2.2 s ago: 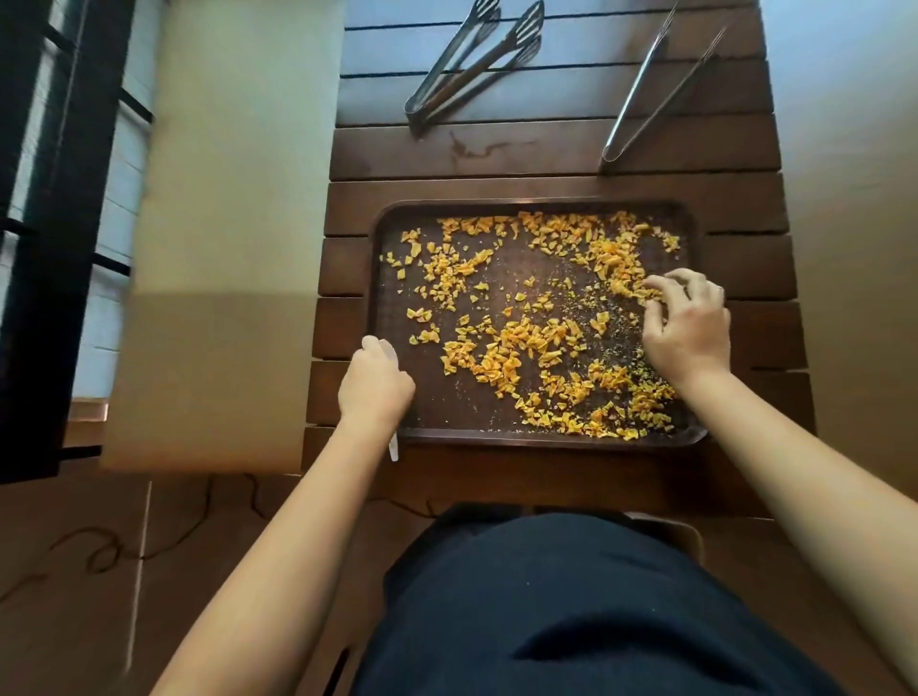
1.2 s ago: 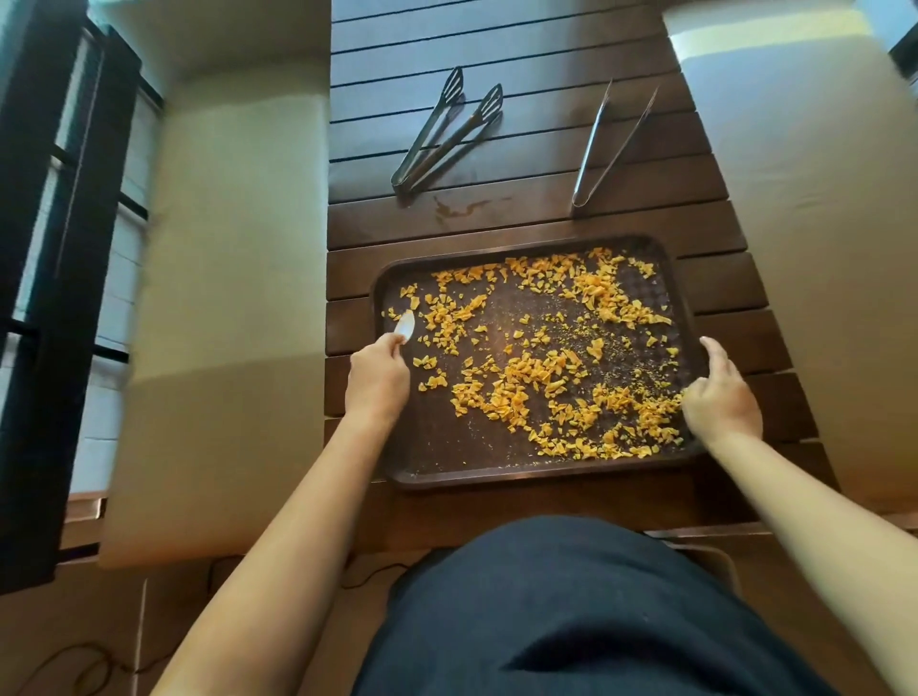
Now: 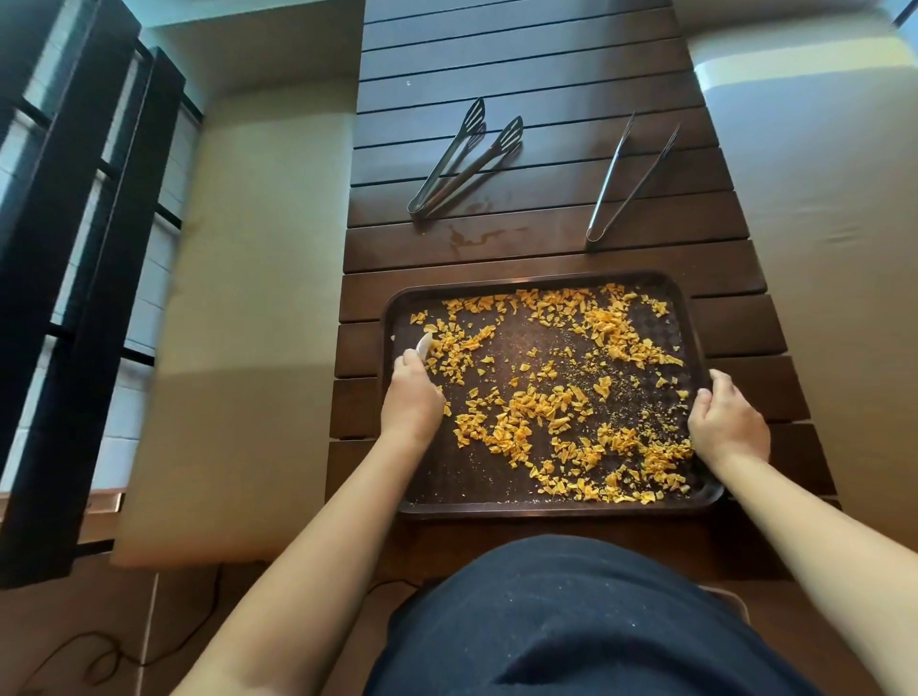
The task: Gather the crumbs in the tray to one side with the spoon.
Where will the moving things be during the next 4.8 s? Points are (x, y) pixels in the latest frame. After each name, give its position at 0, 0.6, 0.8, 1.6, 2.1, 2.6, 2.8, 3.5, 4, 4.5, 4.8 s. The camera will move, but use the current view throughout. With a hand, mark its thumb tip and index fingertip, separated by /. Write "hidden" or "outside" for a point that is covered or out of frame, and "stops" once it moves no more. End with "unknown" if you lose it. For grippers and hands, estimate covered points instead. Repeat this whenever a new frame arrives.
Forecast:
white plastic spoon: (423, 347) (407, 344) (393, 340) (456, 356) (454, 381) (468, 387) (471, 423) (439, 410) (466, 402) (473, 422) (499, 445)
yellow crumbs: (556, 395) (556, 395) (556, 395) (560, 397) (567, 397) (569, 399) (569, 400) (555, 394) (560, 399) (563, 398) (582, 393)
left hand: (417, 377)/(414, 354) (412, 376)/(409, 355) (401, 375)/(398, 354) (439, 390)/(449, 380) (426, 406)/(442, 396) (436, 398)/(456, 392) (433, 425)/(453, 425) (395, 412)/(419, 406) (420, 407)/(445, 399) (437, 416)/(454, 413) (463, 437)/(480, 439)
right hand: (705, 390)/(713, 375) (705, 390)/(715, 375) (705, 391)/(714, 375) (704, 389)/(712, 374) (705, 388)/(710, 374) (705, 386)/(709, 374) (705, 386)/(713, 373) (713, 470)/(738, 454) (638, 504)/(694, 526) (629, 498)/(676, 511) (665, 485)/(711, 491)

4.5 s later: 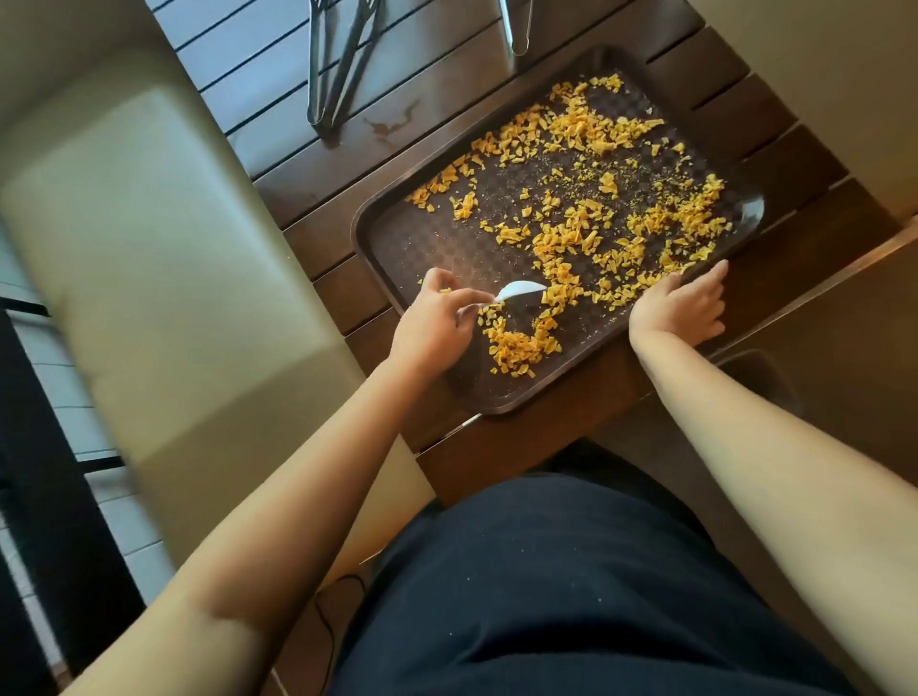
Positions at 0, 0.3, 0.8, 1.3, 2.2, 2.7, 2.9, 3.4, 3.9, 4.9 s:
white plastic spoon: (514, 290) (549, 297) (584, 278) (435, 246) (454, 278) (503, 252) (539, 315) (573, 325) (560, 317) (412, 214)
dark brown plastic tray: (555, 227) (570, 214) (578, 202) stops
yellow crumbs: (581, 222) (594, 209) (600, 198) stops
left hand: (475, 305)/(489, 293) (512, 309)/(527, 303) (545, 287)/(563, 277) (414, 298)/(420, 271) (428, 334)/(437, 299) (472, 296)/(484, 275) (497, 323)/(512, 315) (538, 318)/(549, 315) (519, 320)/(531, 319) (409, 265)/(401, 237)
right hand: (686, 278)/(730, 265) (710, 249)/(750, 230) (684, 254)/(729, 235) (674, 261)/(724, 240) (675, 261)/(724, 240) (674, 261)/(724, 241) (675, 261)/(724, 241) (674, 262)/(724, 241) (674, 261)/(724, 240) (684, 254)/(734, 230)

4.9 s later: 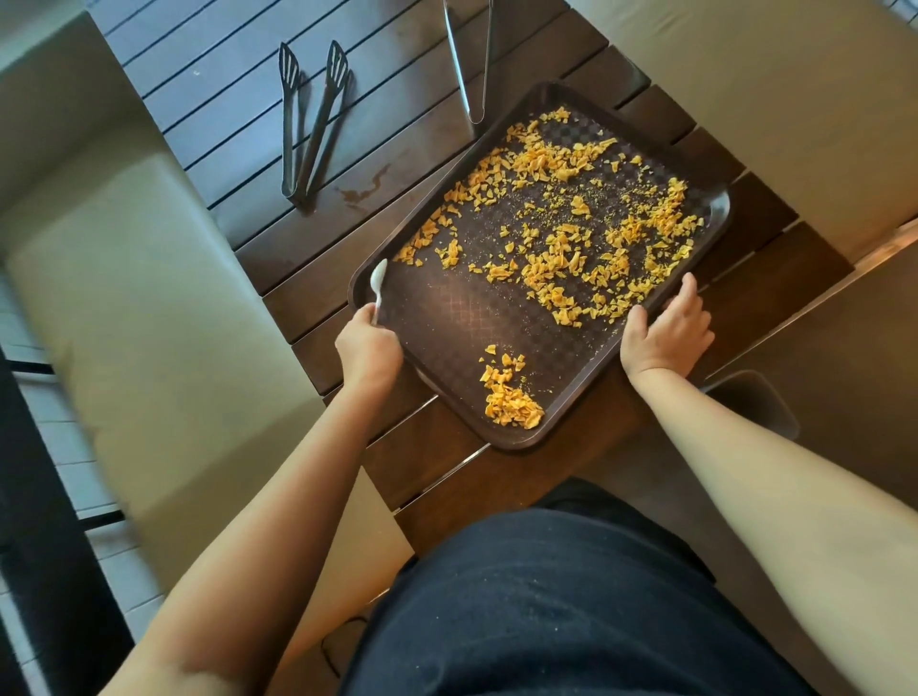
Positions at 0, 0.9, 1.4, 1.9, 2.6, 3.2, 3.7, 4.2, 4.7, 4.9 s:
white plastic spoon: (379, 280) (397, 258) (514, 322) (534, 341) (541, 328) (547, 356) (568, 344) (542, 303) (579, 314) (563, 339)
left hand: (378, 329)/(371, 301) (388, 319)/(388, 285) (452, 349)/(477, 310) (481, 354)/(508, 328) (490, 338)/(513, 319) (507, 347)/(523, 338) (527, 344)/(544, 340) (509, 321)/(522, 312) (535, 317)/(553, 312) (521, 336)/(539, 333)

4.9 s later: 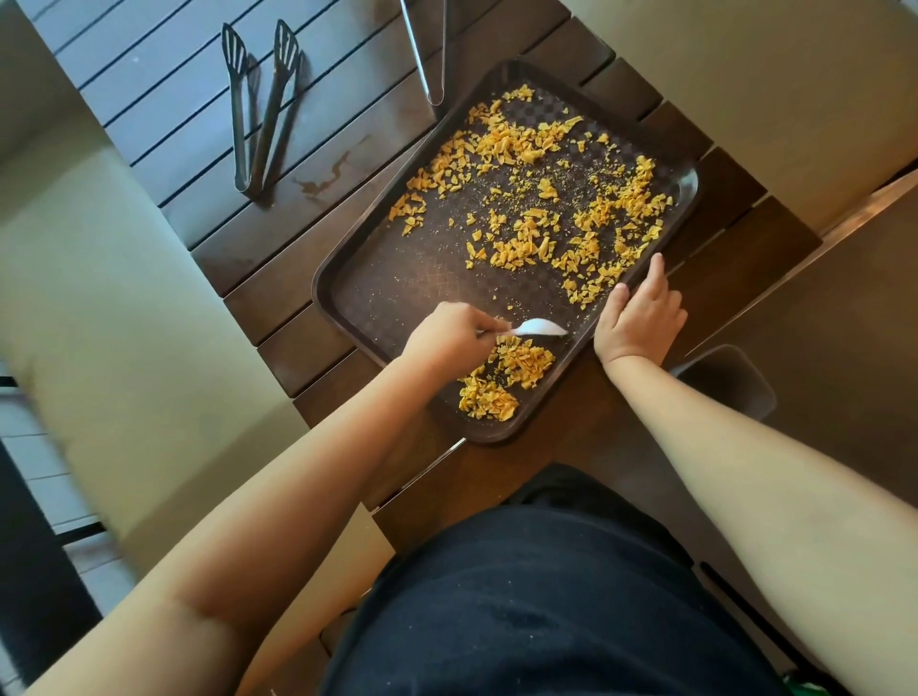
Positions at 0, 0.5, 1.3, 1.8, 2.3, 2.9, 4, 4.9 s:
white plastic spoon: (534, 329) (467, 292) (517, 355) (504, 376) (444, 325) (485, 350) (385, 235) (464, 241)
left hand: (492, 328)/(510, 323) (437, 317)/(448, 306) (480, 349)/(496, 343) (466, 364)/(481, 358) (417, 354)/(425, 341) (445, 353)/(457, 342) (378, 288)/(375, 256) (436, 290)/(450, 266)

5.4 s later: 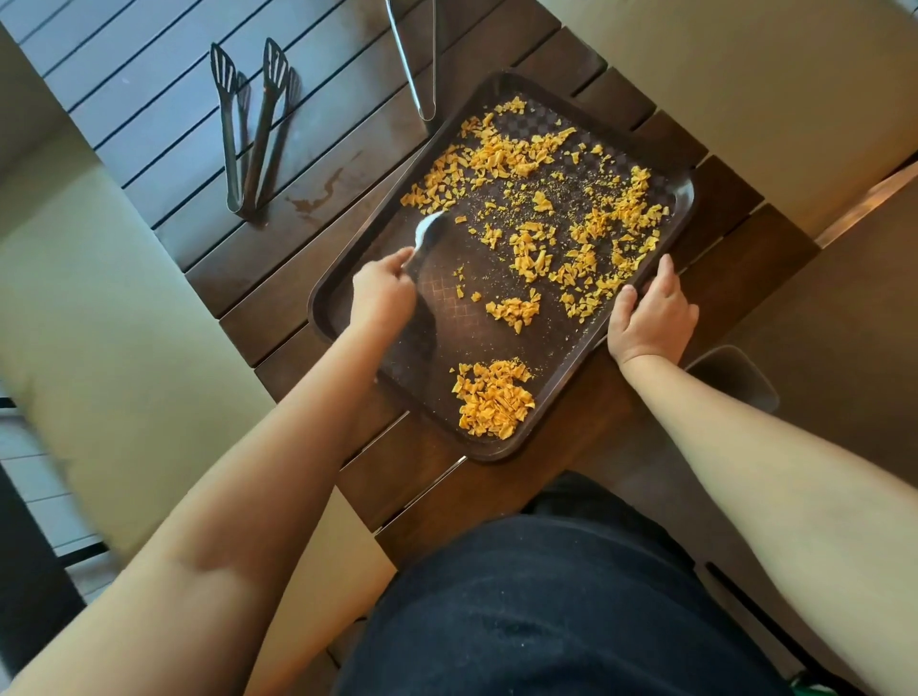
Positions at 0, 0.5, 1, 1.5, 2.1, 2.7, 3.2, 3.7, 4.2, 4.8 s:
white plastic spoon: (425, 228) (491, 316) (480, 309) (472, 281) (521, 314) (464, 315) (498, 307) (493, 286) (537, 329) (461, 237)
left hand: (398, 273)/(409, 249) (440, 322)/(460, 311) (444, 340)/(459, 324) (440, 317)/(453, 302) (475, 329)/(492, 318) (432, 349)/(444, 336) (457, 327)/(471, 313) (457, 312)/(468, 297) (498, 330)/(510, 319) (430, 282)/(443, 263)

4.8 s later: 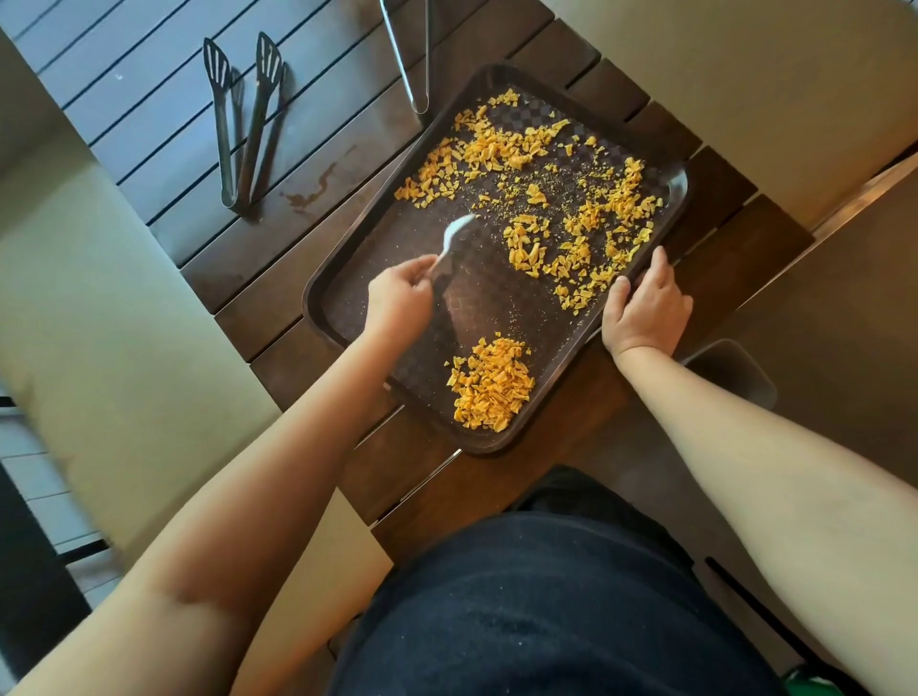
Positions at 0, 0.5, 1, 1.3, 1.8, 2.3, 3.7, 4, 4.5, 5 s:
white plastic spoon: (455, 230) (527, 275) (498, 267) (513, 357) (527, 345) (492, 194) (570, 253) (554, 313) (581, 278) (548, 255)
left hand: (424, 275)/(436, 256) (473, 302)/(499, 292) (454, 298)/(475, 285) (466, 342)/(491, 340) (487, 331)/(500, 330) (459, 237)/(482, 214) (519, 271)/(552, 264) (508, 308)/(532, 309) (534, 271)/(560, 266) (509, 260)/(529, 256)

